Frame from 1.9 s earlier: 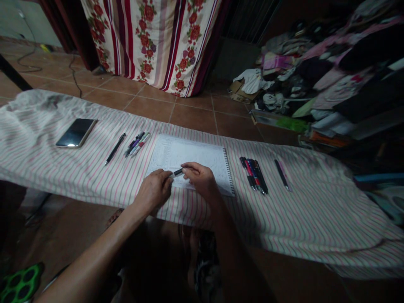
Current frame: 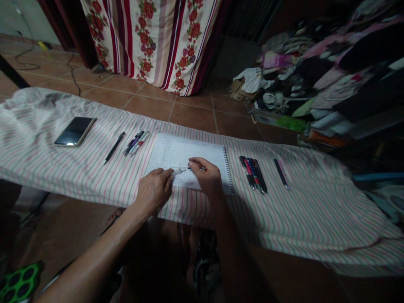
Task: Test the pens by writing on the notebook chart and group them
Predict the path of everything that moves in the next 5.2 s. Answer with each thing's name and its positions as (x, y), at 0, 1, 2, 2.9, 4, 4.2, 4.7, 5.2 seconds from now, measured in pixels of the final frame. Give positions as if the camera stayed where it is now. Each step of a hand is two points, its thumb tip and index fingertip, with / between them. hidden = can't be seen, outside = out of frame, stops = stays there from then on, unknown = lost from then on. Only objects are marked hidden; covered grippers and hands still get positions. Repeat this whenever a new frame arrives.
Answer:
clear front pen barrel: (177, 172) (179, 172) (177, 175) (178, 177) (178, 175) (184, 168) (195, 161) (185, 161)
right hand: (190, 163)/(189, 161) (186, 168)/(184, 168) (183, 173)/(181, 173) (181, 172)/(182, 176) (183, 171)/(183, 172) (188, 169)/(186, 166) (199, 163)/(196, 160) (192, 161)/(186, 159)

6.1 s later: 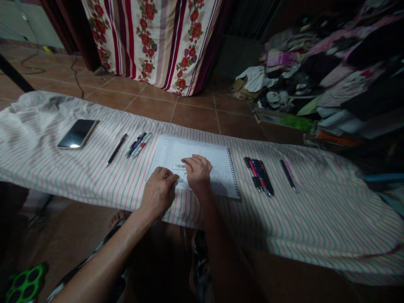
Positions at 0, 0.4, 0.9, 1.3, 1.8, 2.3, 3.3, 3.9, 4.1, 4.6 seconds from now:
clear pen body with black clip: (167, 177) (165, 177) (164, 176) (160, 178) (156, 176) (155, 177) (160, 177) (164, 173) (167, 172) (170, 173)
clear front pen barrel: (181, 167) (182, 168) (182, 168) (182, 168) (182, 168) (182, 168) (184, 162) (188, 163) (189, 163) (186, 169)
left hand: (175, 182)/(179, 179) (171, 181)/(177, 177) (168, 181)/(173, 173) (156, 182)/(157, 175) (151, 178)/(152, 175) (151, 179)/(153, 176) (161, 180)/(165, 173) (161, 176)/(164, 171) (161, 175)/(165, 170) (165, 176)/(168, 171)
right hand: (188, 165)/(181, 162) (196, 164)/(192, 163) (208, 166)/(204, 166) (198, 168)/(195, 162) (198, 166)/(193, 165) (187, 167)/(183, 166) (188, 164)/(187, 164) (192, 164)/(191, 163) (195, 165)/(194, 162) (192, 167)/(190, 167)

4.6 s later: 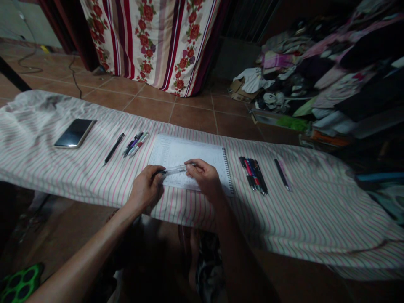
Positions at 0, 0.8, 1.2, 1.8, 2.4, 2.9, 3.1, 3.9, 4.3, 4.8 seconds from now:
clear pen body with black clip: (166, 172) (169, 174) (170, 177) (173, 181) (173, 182) (171, 182) (170, 182) (173, 185) (174, 183) (159, 173)
clear front pen barrel: (182, 167) (179, 171) (179, 175) (182, 181) (182, 181) (180, 181) (180, 179) (182, 183) (183, 181) (170, 166)
left hand: (160, 174)/(164, 170) (164, 178)/(170, 170) (166, 180)/(170, 178) (169, 183)/(173, 181) (168, 183)/(171, 183) (166, 183)/(169, 183) (165, 184)/(168, 183) (169, 186)/(171, 185) (169, 184)/(171, 183) (157, 178)/(158, 172)
right hand: (187, 166)/(185, 165) (184, 169)/(183, 169) (181, 177)/(181, 175) (184, 173)/(185, 191) (185, 174)/(186, 191) (185, 175)/(185, 185) (183, 179)/(180, 175) (187, 184)/(185, 183) (188, 181)/(184, 177) (204, 165)/(202, 162)

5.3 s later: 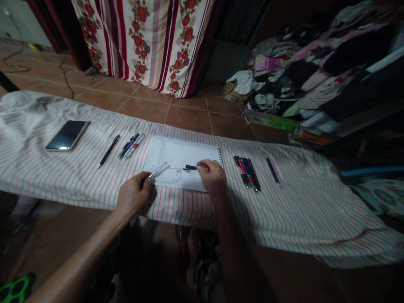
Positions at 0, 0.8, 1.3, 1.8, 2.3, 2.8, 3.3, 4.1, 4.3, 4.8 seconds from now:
clear pen body with black clip: (152, 174) (156, 175) (155, 175) (157, 175) (162, 176) (169, 178) stops
black rubber pen grip: (191, 167) (191, 167) (191, 167) (190, 166) (191, 163) (188, 167) (184, 170) (176, 171) stops
clear front pen barrel: (162, 167) (165, 168) (164, 168) (166, 168) (172, 169) (179, 171) (178, 173) (174, 173) stops
left hand: (150, 178)/(151, 175) (154, 179)/(154, 176) (153, 179)/(153, 177) (155, 179)/(154, 177) (159, 180)/(160, 175) (165, 182)/(167, 178) (166, 182)/(167, 178) (165, 180)/(168, 177) (168, 180)/(169, 177) (169, 182)/(171, 180)
right hand: (200, 167)/(197, 165) (183, 168)/(180, 166) (191, 165)/(188, 161) (196, 167)/(192, 166) (195, 163)/(193, 160) (193, 166)/(189, 162) (188, 169)/(186, 159) (180, 173)/(177, 165) (175, 173)/(173, 165) (175, 172)/(170, 165)

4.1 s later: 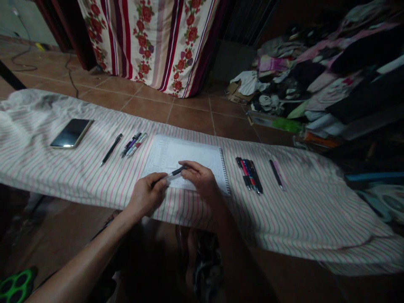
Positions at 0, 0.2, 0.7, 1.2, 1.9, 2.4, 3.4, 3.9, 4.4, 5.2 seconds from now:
left hand: (166, 180)/(169, 177) (168, 180)/(170, 177) (170, 182)/(171, 180) (164, 179)/(168, 174) (165, 181)/(168, 177) (171, 182)/(174, 183) (170, 182)/(171, 179) (167, 179)/(169, 176) (172, 180)/(171, 179) (173, 181)/(174, 180)
right hand: (181, 173)/(178, 165) (176, 173)/(174, 165) (176, 172)/(171, 165) (176, 171)/(170, 167) (174, 169)/(170, 163) (176, 168)/(172, 165) (173, 168)/(173, 166) (178, 165)/(171, 161) (172, 169)/(170, 166) (175, 168)/(173, 167)

